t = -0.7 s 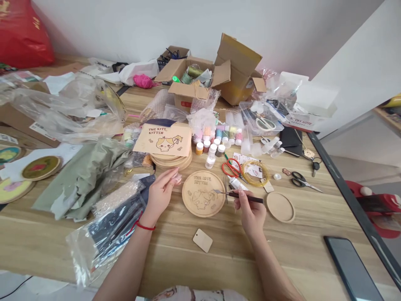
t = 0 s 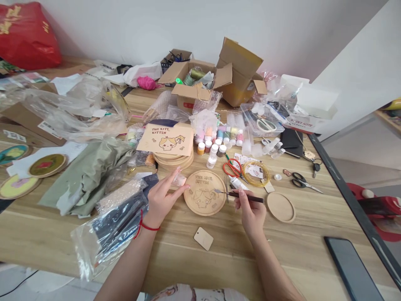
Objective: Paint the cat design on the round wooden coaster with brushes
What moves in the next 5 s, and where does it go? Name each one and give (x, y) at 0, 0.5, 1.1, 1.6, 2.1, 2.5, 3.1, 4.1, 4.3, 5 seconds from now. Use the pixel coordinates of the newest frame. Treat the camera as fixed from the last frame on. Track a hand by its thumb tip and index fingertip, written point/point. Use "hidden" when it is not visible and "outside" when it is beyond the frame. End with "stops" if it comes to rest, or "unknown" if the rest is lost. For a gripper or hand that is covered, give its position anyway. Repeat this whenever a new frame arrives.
small clear plastic cup: (180, 180) (182, 179) (212, 203) (216, 209) (216, 207) (217, 205) (187, 176) (176, 178) stops
palette knife with dark handle: (241, 196) (239, 198) (232, 206) (235, 219) (233, 217) (234, 216) (245, 198) (237, 201) (238, 201) (233, 197)
white glue tube: (239, 185) (239, 185) (239, 185) (239, 185) (239, 185) (239, 185) (239, 185) (239, 185) (239, 185) (244, 192)
left hand: (186, 186)/(181, 170) (186, 184)/(182, 171) (212, 210)/(217, 191) (221, 224)/(219, 201) (220, 216)/(219, 198) (216, 212)/(219, 199) (189, 183)/(189, 175) (179, 182)/(177, 175) (182, 181)/(179, 173) (182, 180)/(184, 180)
right hand: (241, 191)/(235, 192) (240, 191)/(233, 192) (219, 208)/(216, 191) (219, 210)/(216, 198) (223, 212)/(218, 200) (225, 210)/(218, 199) (224, 201)/(225, 185) (230, 194)/(228, 188) (231, 194)/(230, 188) (239, 189)/(243, 182)

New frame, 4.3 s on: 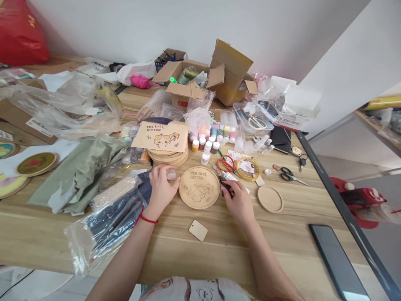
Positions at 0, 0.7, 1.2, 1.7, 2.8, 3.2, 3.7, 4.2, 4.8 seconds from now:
palette knife with dark handle: (226, 187) (218, 182) stops
white glue tube: (235, 181) (233, 181) (213, 190) (178, 177) (201, 195) (217, 201) (207, 196) (203, 195) (201, 195)
left hand: (176, 177)/(173, 169) (177, 175)/(179, 175) (215, 207)/(216, 190) (187, 181)/(188, 178) (206, 199)/(205, 189) (216, 209)/(216, 197) (209, 201)/(209, 190) (207, 198)/(207, 186) (206, 198)/(207, 187)
right hand: (224, 188)/(223, 183) (232, 184)/(236, 177) (210, 199)/(211, 191) (245, 167)/(241, 166) (220, 194)/(219, 185) (211, 212)/(210, 208) (243, 164)/(241, 162) (252, 159)/(250, 159) (249, 164)/(248, 165)

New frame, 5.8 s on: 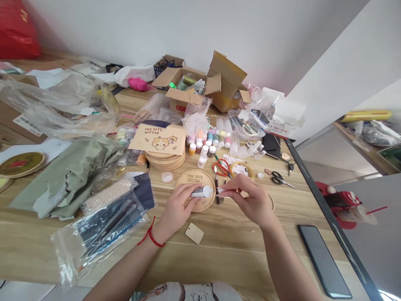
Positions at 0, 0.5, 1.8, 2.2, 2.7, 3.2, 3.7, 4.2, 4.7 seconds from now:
small white glue cap: (221, 191) (221, 191) (218, 195) (213, 194) (220, 197) (217, 197) (216, 197) (217, 200) (219, 199)
right hand: (224, 192)/(221, 191) (224, 193)/(222, 191) (225, 194)/(219, 195) (217, 193)/(216, 196) (220, 191)/(223, 203) (218, 190)/(221, 209) (217, 195)/(218, 206) (218, 197)/(219, 208) (219, 201)/(216, 207)

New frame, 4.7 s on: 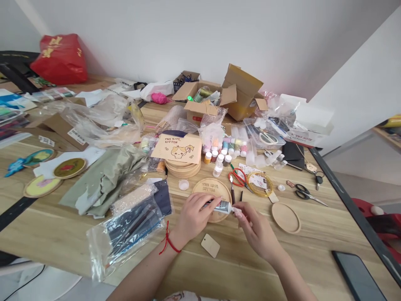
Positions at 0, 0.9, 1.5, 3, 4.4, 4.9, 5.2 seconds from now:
white glue tube: (222, 207) (224, 209) (225, 209) (226, 211) (284, 176) (279, 177) (277, 175)
small white glue cap: (237, 211) (237, 212) (237, 213) (238, 215) (298, 184) (293, 187) (291, 188)
right hand: (237, 213)/(234, 219) (239, 214)/(237, 223) (241, 217)/(237, 216) (240, 219)/(239, 225) (301, 185)/(296, 189) (294, 186)/(293, 193) unknown

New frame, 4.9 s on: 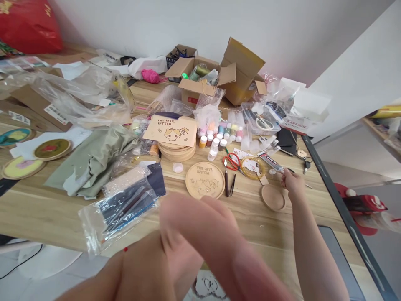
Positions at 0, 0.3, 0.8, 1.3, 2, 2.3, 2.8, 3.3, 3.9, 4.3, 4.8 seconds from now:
black tweezers: (232, 185) (232, 185) (232, 185) (231, 180) (233, 184) (233, 184) (237, 188) (244, 192) (245, 187) (234, 181) (222, 172)
thin piece of gold wire: hidden hidden hidden hidden hidden hidden hidden hidden (206, 168) (189, 176) (196, 179)

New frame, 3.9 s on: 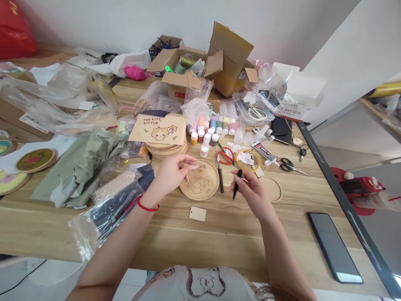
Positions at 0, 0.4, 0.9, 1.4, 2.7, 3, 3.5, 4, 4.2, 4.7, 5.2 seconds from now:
black tweezers: (237, 184) (228, 177) (216, 169) (217, 182) (226, 184) (229, 179) (242, 179) (245, 186) (243, 188) (239, 196) (239, 197)
thin piece of gold wire: (196, 167) (179, 176) (187, 180) (202, 181) (207, 188) (200, 187) (197, 194) (201, 199) (201, 199) (205, 199) (206, 205)
left hand: (196, 166)/(197, 163) (181, 180)/(180, 178) (188, 178)/(191, 183) (203, 179)/(204, 188) (207, 189)/(205, 202) (199, 188)/(196, 197) (196, 195)/(197, 203) (204, 204)/(203, 206) (206, 202)/(202, 205) (208, 202)/(203, 200) (207, 203)/(210, 203)
right hand: (236, 178)/(232, 175) (219, 175)/(217, 175) (214, 169)/(212, 171) (207, 182)/(207, 185) (211, 188)/(209, 183) (222, 189)/(217, 175) (244, 194)/(245, 173) (244, 188)/(249, 182) (242, 183)/(248, 181) (242, 181)/(250, 190) (241, 181)/(251, 191)

